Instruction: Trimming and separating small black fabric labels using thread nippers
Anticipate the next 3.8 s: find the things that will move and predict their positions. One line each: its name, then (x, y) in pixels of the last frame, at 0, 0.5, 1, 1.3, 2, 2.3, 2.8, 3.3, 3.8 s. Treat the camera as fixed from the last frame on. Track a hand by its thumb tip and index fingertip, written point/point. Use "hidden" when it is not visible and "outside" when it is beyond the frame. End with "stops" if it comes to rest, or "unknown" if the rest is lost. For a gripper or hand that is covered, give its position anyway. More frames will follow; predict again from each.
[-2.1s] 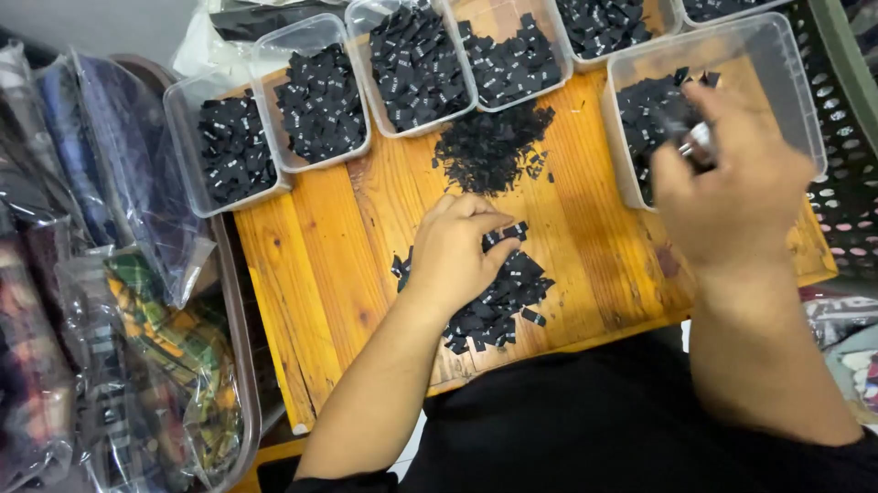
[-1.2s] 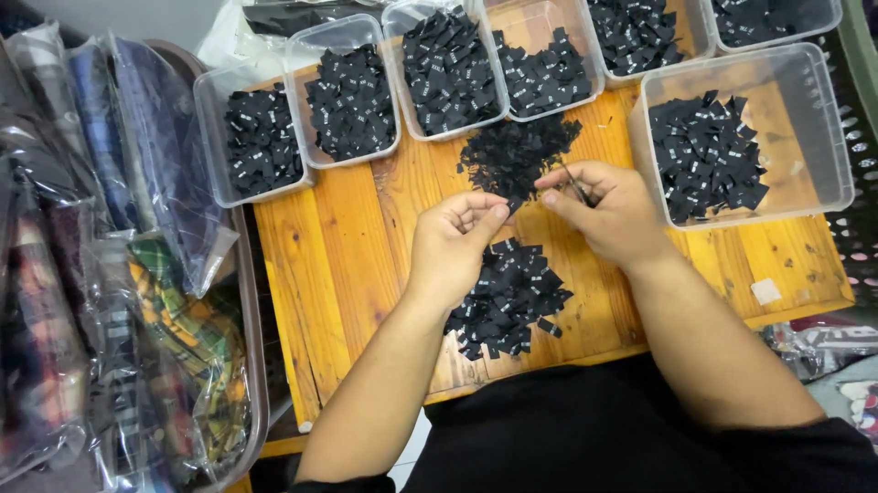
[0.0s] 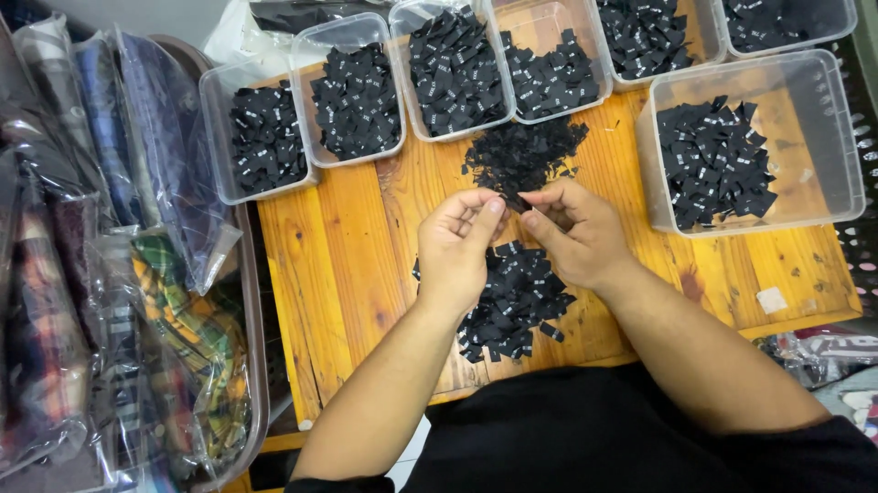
metal thread nippers: (527, 207) (523, 210) (526, 212) (526, 211) (527, 210) (527, 211) (527, 210) (537, 185) (549, 203)
small black fabric label: (505, 200) (505, 203) (509, 206) (510, 207) (511, 206) (510, 207) (513, 207) (505, 201) (491, 188)
left hand: (498, 201)/(500, 195) (500, 205)/(502, 199) (502, 207)/(504, 200) (501, 206)/(503, 199) (500, 207)/(502, 199) (501, 210)/(503, 202) (505, 209)/(507, 201) (483, 199)/(506, 190) (482, 190)/(480, 176)
right hand: (527, 216)/(524, 198) (522, 219)/(520, 205) (521, 219)/(519, 207) (521, 219)/(518, 207) (522, 216)/(519, 207) (521, 217)/(519, 202) (520, 214)/(519, 205) (556, 190)/(538, 178) (530, 201)/(542, 182)

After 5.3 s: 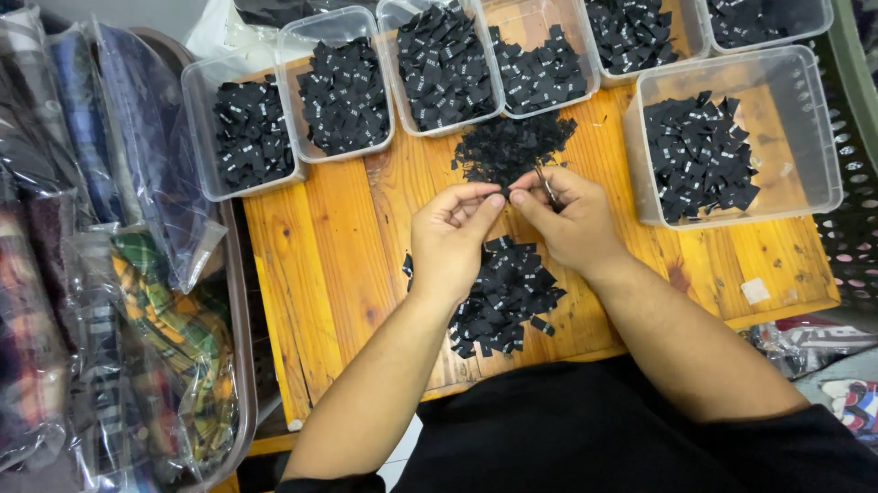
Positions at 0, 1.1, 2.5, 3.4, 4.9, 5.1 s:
metal thread nippers: (547, 189) (555, 185) (521, 207) (523, 209) (546, 197) (572, 196)
small black fabric label: (505, 193) (505, 188) (498, 196) (499, 200) (507, 199) (524, 196)
left hand: (501, 199)/(495, 185) (485, 186)/(497, 159) (492, 198)/(494, 191) (494, 203)/(497, 199) (501, 212)/(500, 180) (480, 200)/(480, 176)
right hand: (516, 195)/(517, 186) (522, 184)/(521, 178) (517, 211)/(516, 195) (514, 212)/(515, 201) (521, 202)/(521, 191) (539, 190)/(541, 182)

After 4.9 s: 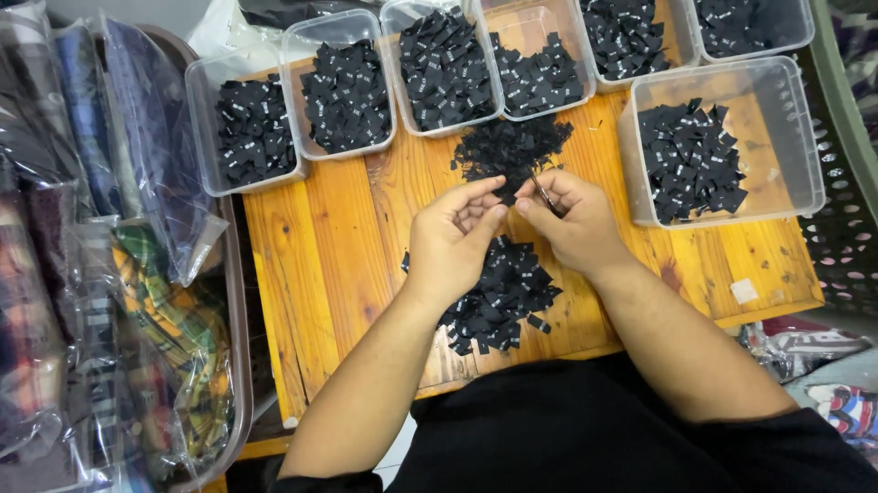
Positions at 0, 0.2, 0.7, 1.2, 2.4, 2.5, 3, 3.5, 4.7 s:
metal thread nippers: (545, 196) (569, 195) (752, 163) (566, 223) (539, 208) (538, 206) (516, 201) stops
small black fabric label: hidden hidden hidden (460, 252) (488, 219) (495, 213) (501, 196) stops
left hand: (501, 210)/(500, 178) (481, 197)/(482, 174) (468, 244)/(485, 242) (449, 259)/(460, 252) (497, 229)/(497, 207) (497, 220)/(497, 205) (495, 200)/(495, 192) stops
right hand: (520, 201)/(520, 190) (537, 189)/(540, 182) (737, 151)/(754, 122) (548, 211)/(534, 183) (503, 219)/(502, 212) (501, 216)/(499, 209) (521, 212)/(514, 189) (513, 216)/(508, 201) (516, 209)/(511, 197)

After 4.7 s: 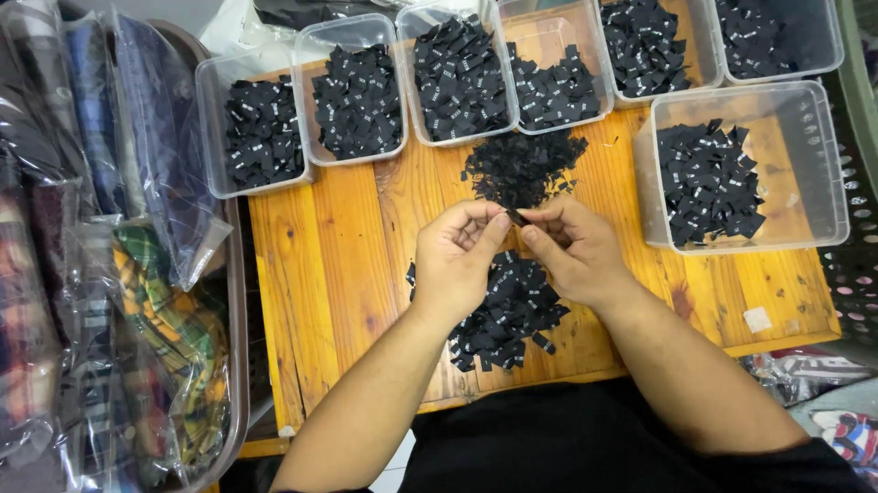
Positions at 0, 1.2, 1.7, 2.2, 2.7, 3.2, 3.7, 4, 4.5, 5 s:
metal thread nippers: (524, 222) (576, 219) (717, 210) (751, 234) (570, 240) (559, 238) (574, 216) (570, 219) stops
small black fabric label: (512, 215) (529, 226) (649, 184) hidden hidden hidden hidden hidden hidden hidden
small black fabric label: hidden hidden hidden hidden (504, 254) (515, 248) (527, 223) stops
left hand: (503, 217)/(505, 209) (528, 244)/(525, 210) (488, 255)/(504, 239) (480, 267)/(492, 258) (491, 257)/(498, 249) (504, 258)/(508, 252) (501, 257)/(504, 245) (501, 272)/(510, 257) (504, 260)/(514, 254) (508, 224)/(519, 190)
right hand: (528, 228)/(525, 215) (547, 219)/(545, 216) (677, 181)/(672, 192) (748, 198)/(753, 173) (529, 237)/(530, 220) (526, 244)/(528, 237) (542, 218)/(542, 212) (539, 222)/(539, 217) (543, 220)/(542, 213) (536, 220)/(536, 210)

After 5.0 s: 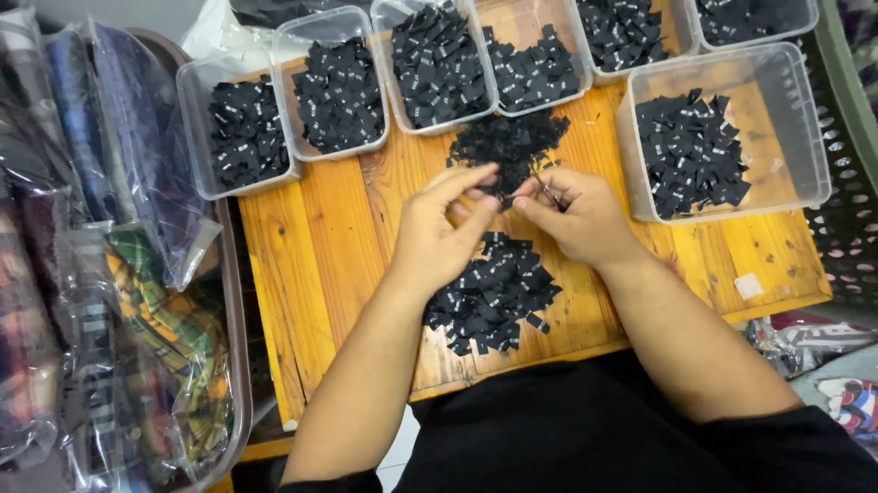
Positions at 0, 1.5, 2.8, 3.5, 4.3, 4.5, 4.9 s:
metal thread nippers: (547, 193) (516, 199) (545, 192) (549, 184) (559, 181) (547, 184) (550, 184)
small black fabric label: (503, 201) (498, 195) (499, 196) (508, 198) (513, 194) (501, 188) (489, 188)
left hand: (490, 203)/(498, 169) (490, 197)/(491, 191) (501, 208)/(498, 176) (494, 200)/(492, 179) (512, 207)/(505, 186) (504, 197)/(496, 182) (478, 187)/(474, 183)
right hand: (518, 199)/(517, 188) (517, 203)/(514, 194) (505, 191)/(506, 185) (519, 187)/(518, 186) (519, 187)/(522, 181) (511, 193)/(515, 184) (521, 180)/(519, 181)

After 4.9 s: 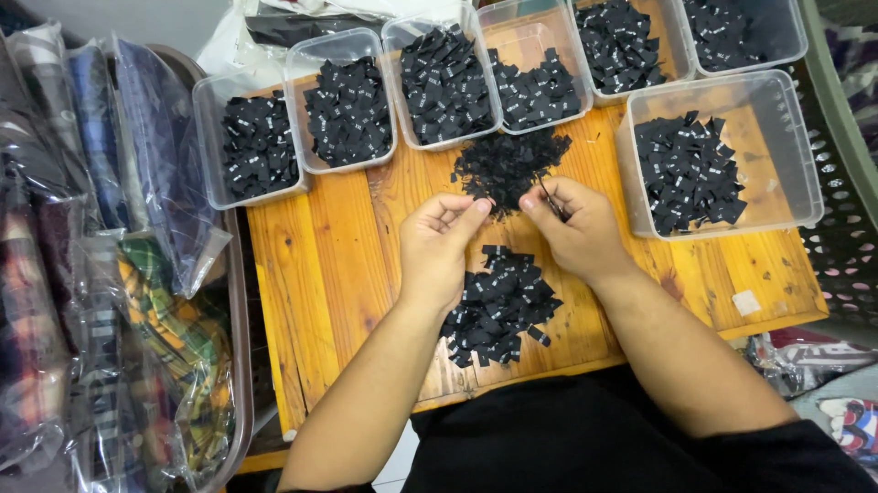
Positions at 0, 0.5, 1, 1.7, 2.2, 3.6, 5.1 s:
metal thread nippers: (553, 201) (538, 191) (528, 216) (526, 220) (527, 218) (689, 207) (558, 233)
small black fabric label: (494, 204) (494, 201) (496, 205) (499, 210) (501, 210) (641, 184) hidden
left hand: (484, 203)/(479, 200) (488, 208)/(484, 193) (488, 210)/(490, 202) (495, 215)/(497, 208) (493, 215)/(495, 214) (477, 252)/(496, 240) (503, 247)/(515, 222)
right hand: (525, 197)/(523, 198) (541, 200)/(529, 179) (515, 216)/(512, 199) (516, 222)/(514, 209) (515, 217)/(515, 210) (664, 185)/(666, 183) (535, 241)/(529, 232)

